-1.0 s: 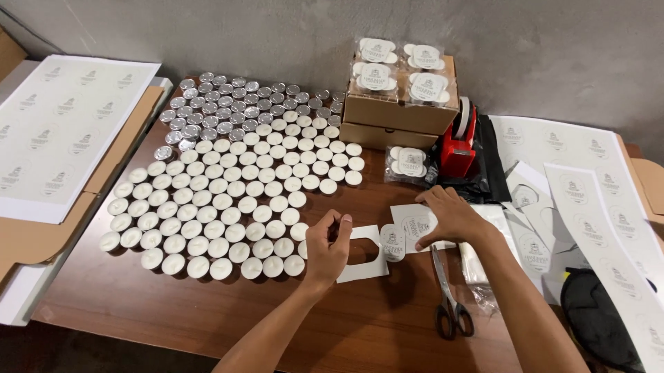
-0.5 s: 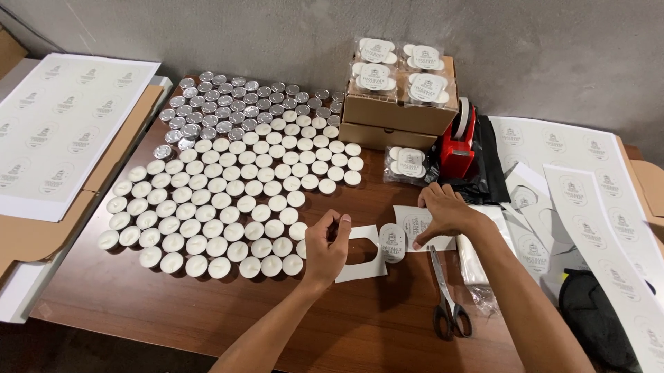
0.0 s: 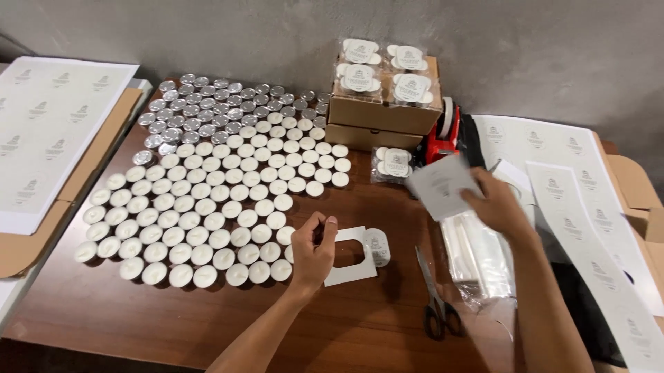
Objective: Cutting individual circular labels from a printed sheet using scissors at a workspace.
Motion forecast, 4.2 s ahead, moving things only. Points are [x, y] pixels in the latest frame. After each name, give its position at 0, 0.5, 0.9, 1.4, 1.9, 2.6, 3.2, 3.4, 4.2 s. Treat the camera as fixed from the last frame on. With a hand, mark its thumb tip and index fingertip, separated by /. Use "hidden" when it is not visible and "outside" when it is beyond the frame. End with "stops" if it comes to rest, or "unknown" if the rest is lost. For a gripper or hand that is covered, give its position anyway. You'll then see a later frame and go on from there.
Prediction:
square paper piece with printed label: [444, 188] [519, 222] stops
white paper scrap with oval hole: [349, 256] [349, 256] [349, 256] [349, 260] [489, 185] [518, 210] stops
oval cut-out label: [378, 247] [378, 247] [378, 247] [378, 247] [378, 247] [406, 256] [402, 202] [398, 209] [397, 213]
left hand: [332, 219]/[336, 238] [335, 219]/[330, 242] [314, 216]/[322, 236] [311, 214]/[318, 236] [316, 217]/[321, 237] [320, 218]/[325, 240] [320, 218]/[327, 240] [323, 218]/[329, 240] [328, 225]/[325, 248]
right hand: [460, 195]/[464, 179] [535, 218]/[560, 209] [389, 242]/[392, 224] [372, 258]/[376, 254] [527, 210]/[531, 203] [416, 277]/[418, 241] [405, 212]/[413, 204] [396, 216]/[411, 204] [419, 288]/[431, 282]

